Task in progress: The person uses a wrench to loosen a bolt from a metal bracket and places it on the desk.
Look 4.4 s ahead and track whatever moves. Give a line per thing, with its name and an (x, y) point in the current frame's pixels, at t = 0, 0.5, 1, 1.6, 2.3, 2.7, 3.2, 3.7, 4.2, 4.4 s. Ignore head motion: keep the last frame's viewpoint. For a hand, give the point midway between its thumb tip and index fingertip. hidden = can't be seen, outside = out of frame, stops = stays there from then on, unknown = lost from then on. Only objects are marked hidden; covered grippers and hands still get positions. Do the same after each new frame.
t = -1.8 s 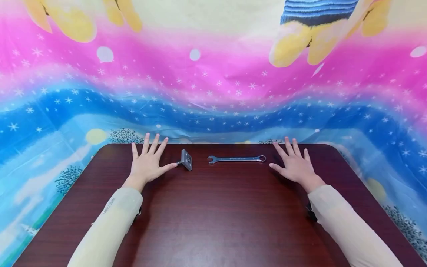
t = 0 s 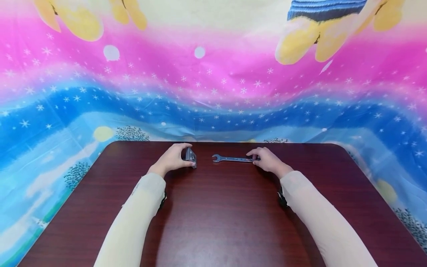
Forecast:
square metal bracket with bolt: (191, 157) (191, 158) (190, 157) (197, 158) (205, 153) (212, 154) (215, 153) (216, 151) (216, 146) (217, 146)
silver combination wrench: (241, 159) (241, 161) (243, 164) (247, 167) (245, 163) (246, 166) (247, 167) (245, 166) (242, 166) (242, 166)
left hand: (195, 155) (194, 154) (195, 157) (202, 157) (210, 154) (217, 155) (221, 154) (221, 152) (220, 146) (221, 146)
right hand: (252, 159) (253, 164) (254, 166) (257, 168) (255, 169) (253, 169) (253, 171) (250, 170) (246, 171) (245, 170)

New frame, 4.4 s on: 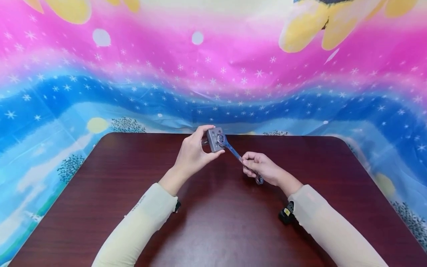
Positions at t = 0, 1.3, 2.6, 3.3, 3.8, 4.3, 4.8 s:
square metal bracket with bolt: (216, 139) (225, 174) (215, 137) (216, 152) (222, 169) (217, 146) (218, 142)
silver combination wrench: (241, 159) (250, 162) (240, 156) (244, 158) (246, 160) (252, 155) (248, 154)
left hand: (220, 139) (229, 176) (220, 138) (221, 154) (227, 170) (222, 148) (222, 143)
right hand: (244, 164) (260, 161) (245, 164) (247, 160) (252, 161) (255, 157) (250, 155)

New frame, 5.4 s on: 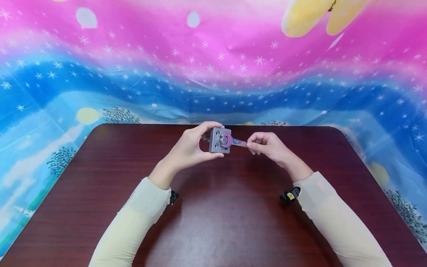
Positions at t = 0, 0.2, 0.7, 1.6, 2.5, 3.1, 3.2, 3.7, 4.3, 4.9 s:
square metal bracket with bolt: (220, 141) (221, 144) (223, 155) (216, 132) (215, 128) (220, 147) (222, 151) (220, 147) (214, 129) (215, 128)
silver combination wrench: (246, 145) (247, 143) (247, 146) (255, 139) (240, 148) (245, 145) (245, 145) (252, 141) (242, 149) (237, 156)
left hand: (224, 142) (225, 146) (228, 156) (220, 134) (219, 129) (225, 150) (226, 153) (224, 149) (218, 129) (219, 127)
right hand: (250, 146) (251, 144) (253, 145) (258, 144) (242, 151) (247, 147) (248, 147) (254, 144) (244, 151) (236, 155)

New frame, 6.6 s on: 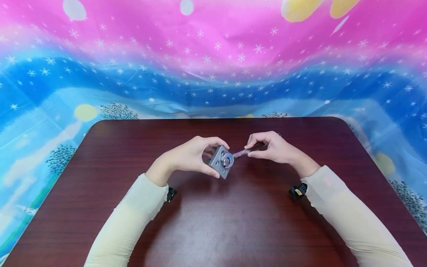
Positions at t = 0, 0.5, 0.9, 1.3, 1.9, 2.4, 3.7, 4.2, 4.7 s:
square metal bracket with bolt: (222, 162) (218, 141) (216, 131) (216, 130) (219, 142) (222, 149) (215, 126) (218, 131) (222, 146)
silver combination wrench: (246, 151) (254, 147) (242, 150) (240, 149) (243, 143) (244, 142) (242, 146) (243, 142) (246, 142)
left hand: (226, 163) (222, 143) (220, 131) (221, 131) (224, 145) (226, 152) (220, 127) (223, 133) (226, 149)
right hand: (249, 153) (254, 148) (244, 153) (240, 151) (244, 144) (245, 144) (241, 146) (242, 142) (246, 143)

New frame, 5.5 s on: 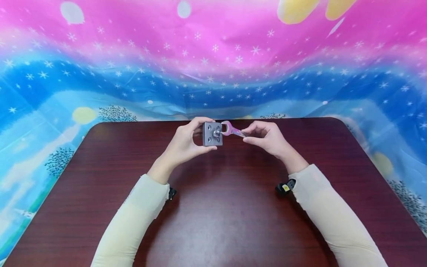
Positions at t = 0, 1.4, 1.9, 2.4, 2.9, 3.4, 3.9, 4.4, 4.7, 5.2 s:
square metal bracket with bolt: (212, 134) (223, 144) (221, 144) (214, 128) (211, 124) (210, 124) (211, 125) (212, 125) (214, 132) (218, 150)
silver combination wrench: (246, 136) (246, 136) (250, 134) (252, 143) (237, 148) (236, 148) (236, 147) (236, 145) (240, 140) (241, 143)
left hand: (217, 136) (227, 147) (225, 147) (218, 130) (215, 124) (215, 124) (215, 124) (216, 125) (218, 133) (223, 151)
right hand: (246, 136) (245, 138) (251, 136) (248, 139) (233, 143) (232, 144) (232, 143) (233, 141) (237, 138) (239, 144)

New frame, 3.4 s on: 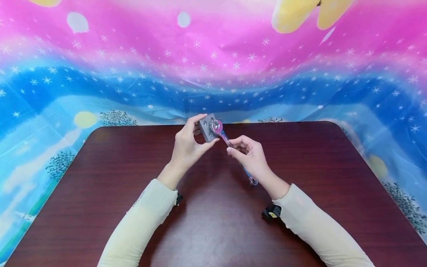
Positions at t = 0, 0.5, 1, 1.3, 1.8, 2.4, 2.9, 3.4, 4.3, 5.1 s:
square metal bracket with bolt: (209, 128) (209, 128) (210, 128) (213, 135) (216, 153) (212, 141) (213, 130) (214, 132) (223, 161) (214, 131)
silver combination wrench: (234, 151) (234, 150) (234, 148) (238, 143) (239, 146) (258, 141) (247, 147) (242, 148) (247, 147) (249, 138)
left hand: (213, 127) (213, 127) (215, 129) (217, 137) (221, 154) (216, 142) (216, 131) (218, 134) (228, 164) (218, 132)
right hand: (230, 147) (230, 146) (231, 144) (234, 141) (237, 147) (253, 142) (246, 147) (240, 147) (246, 149) (249, 139)

